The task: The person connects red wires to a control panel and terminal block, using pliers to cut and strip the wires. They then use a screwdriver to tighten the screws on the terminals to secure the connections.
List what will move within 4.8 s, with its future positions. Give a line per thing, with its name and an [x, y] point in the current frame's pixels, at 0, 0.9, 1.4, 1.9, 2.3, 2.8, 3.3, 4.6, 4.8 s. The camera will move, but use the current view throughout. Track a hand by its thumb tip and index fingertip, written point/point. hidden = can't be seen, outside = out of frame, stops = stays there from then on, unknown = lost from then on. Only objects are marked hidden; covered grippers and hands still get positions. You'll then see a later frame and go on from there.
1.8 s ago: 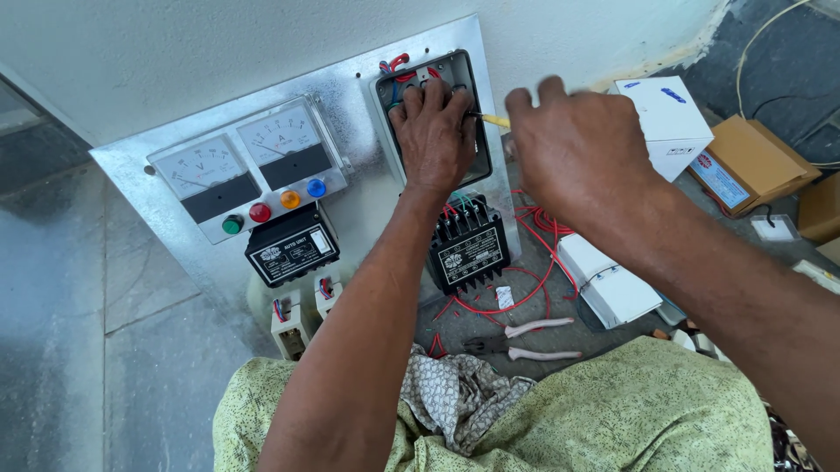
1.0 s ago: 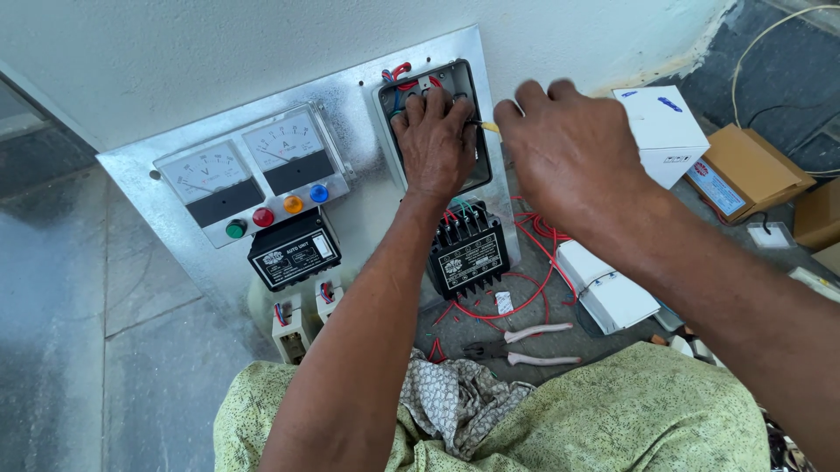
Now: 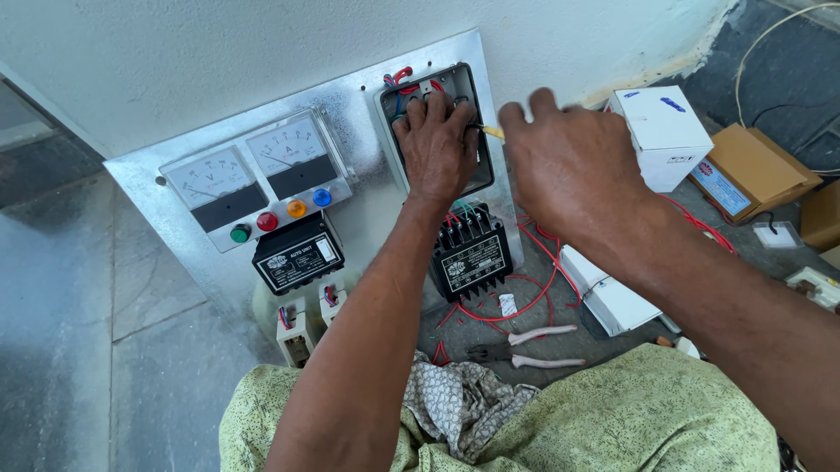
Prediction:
green-handled screwdriver with yellow shaft: [501, 134] [504, 135] [509, 136] [515, 138] [511, 139] [513, 136] [530, 137] [530, 132] [535, 140]
left hand: [472, 135]/[470, 117] [471, 135]/[470, 118] [469, 136]/[469, 120] [468, 136]/[469, 117] [468, 137]/[467, 122] [465, 142]/[468, 114] [422, 154]/[424, 117] [502, 139]/[504, 120] [506, 146]/[507, 115]
right hand: [530, 155]/[533, 132] [520, 163]/[540, 140] [526, 157]/[548, 144] [518, 159]/[555, 151] [538, 160]/[547, 144] [518, 151]/[554, 148] [533, 165]/[557, 128] [546, 139]/[562, 124] [556, 147]/[564, 137]

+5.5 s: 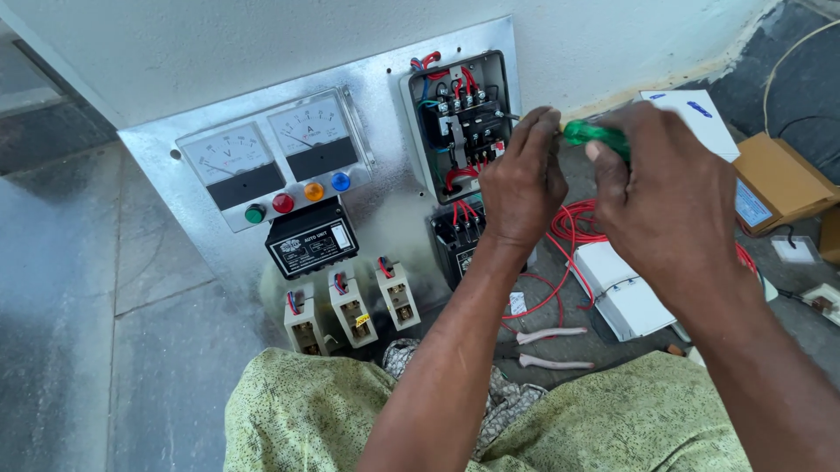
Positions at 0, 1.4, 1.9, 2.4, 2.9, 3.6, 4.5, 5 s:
left hand: [545, 145]/[554, 114] [453, 160]/[451, 114] [457, 160]/[454, 115] stops
right hand: [593, 146]/[610, 121] [583, 151]/[600, 113] [584, 144]/[602, 121] [578, 143]/[611, 108] [568, 161]/[599, 110] [575, 145]/[597, 124] [585, 141]/[608, 115] [570, 163]/[610, 105]

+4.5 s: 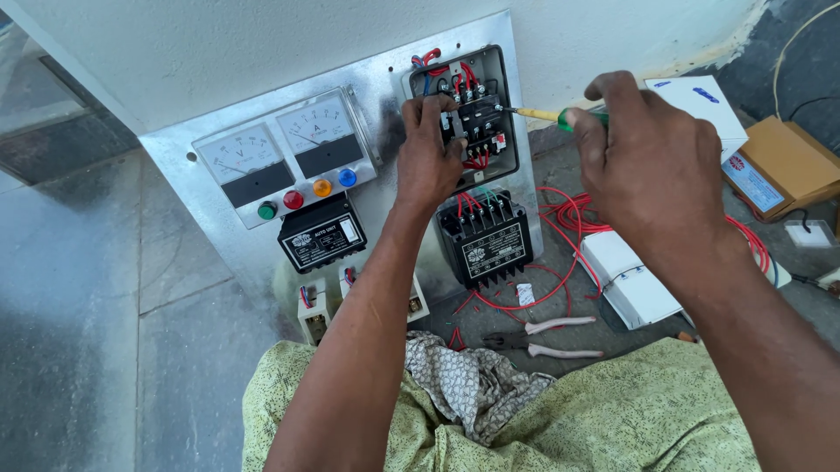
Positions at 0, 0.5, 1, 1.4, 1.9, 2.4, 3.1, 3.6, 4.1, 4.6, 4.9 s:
green-handled screwdriver with yellow shaft: [562, 118] [562, 122] [567, 118] [555, 129] [527, 150] [518, 163] [512, 149] [488, 149] [503, 154] [479, 151] [465, 141]
left hand: [463, 144]/[450, 105] [460, 145]/[448, 105] [466, 147]/[450, 107] [469, 146]/[451, 104] [467, 136]/[453, 103] [463, 135]/[453, 102] [465, 134]/[454, 103] [465, 142]/[454, 105] [460, 136]/[449, 116] [453, 147]/[459, 124] [449, 147]/[455, 128]
right hand: [579, 118]/[601, 90] [566, 142]/[603, 81] [593, 134]/[605, 110] [578, 141]/[596, 125] [543, 160]/[565, 143] [531, 172]/[549, 169] [513, 159]/[546, 163] [515, 167]/[524, 163] [502, 170]/[538, 174] [492, 110]/[500, 151] [513, 106]/[495, 178]

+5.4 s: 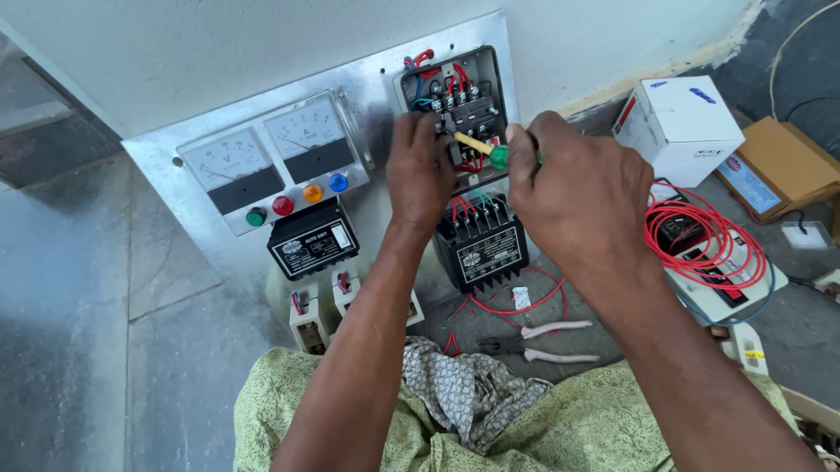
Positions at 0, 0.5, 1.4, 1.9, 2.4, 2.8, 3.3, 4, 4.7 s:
green-handled screwdriver with yellow shaft: [496, 153] [497, 148] [487, 153] [492, 149] [484, 147] [479, 143] [479, 143] [484, 148] [487, 144]
right hand: [516, 132]/[538, 149] [494, 159]/[534, 135] [495, 172]/[519, 156] [499, 171]/[521, 122] [491, 165]/[504, 139] [478, 171]/[496, 132] [483, 177]/[493, 128] [493, 165]/[508, 123] [499, 170]/[505, 136]

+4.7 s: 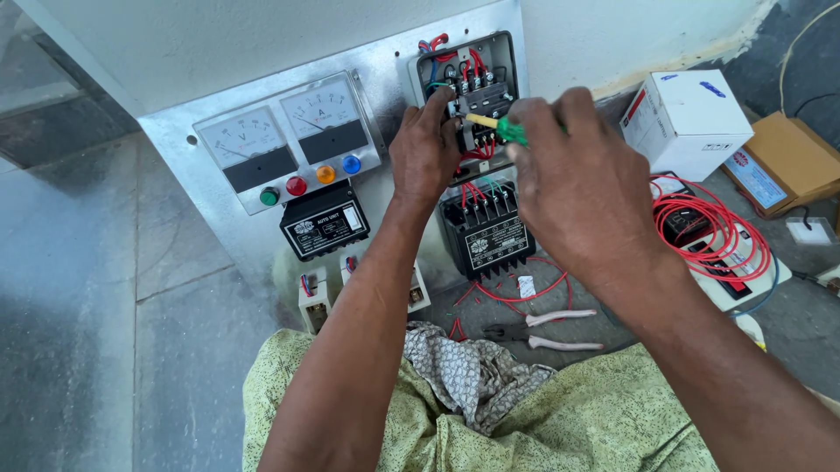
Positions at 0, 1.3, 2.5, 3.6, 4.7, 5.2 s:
right hand: [513, 152]/[520, 117] [523, 148]/[545, 111] [522, 138]/[546, 85] [511, 148]/[549, 86] [519, 142]/[540, 110] [518, 144]/[544, 101]

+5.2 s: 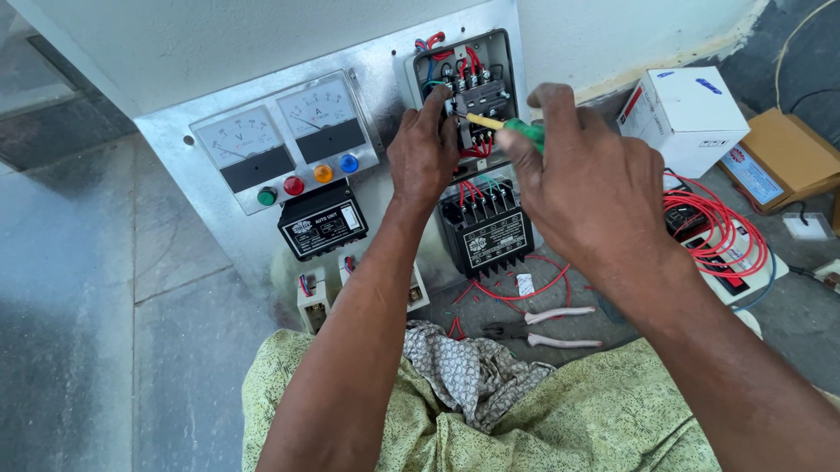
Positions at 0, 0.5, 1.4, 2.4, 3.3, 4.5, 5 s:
left hand: [450, 122]/[444, 88] [451, 120]/[444, 86] [451, 120]/[447, 88] [450, 120]/[442, 86] [451, 122]/[451, 101] stops
right hand: [515, 141]/[542, 98] [515, 145]/[529, 106] [520, 141]/[536, 104] [514, 139]/[524, 99] [520, 138]/[543, 85] [510, 145]/[539, 105] [511, 149]/[520, 106]

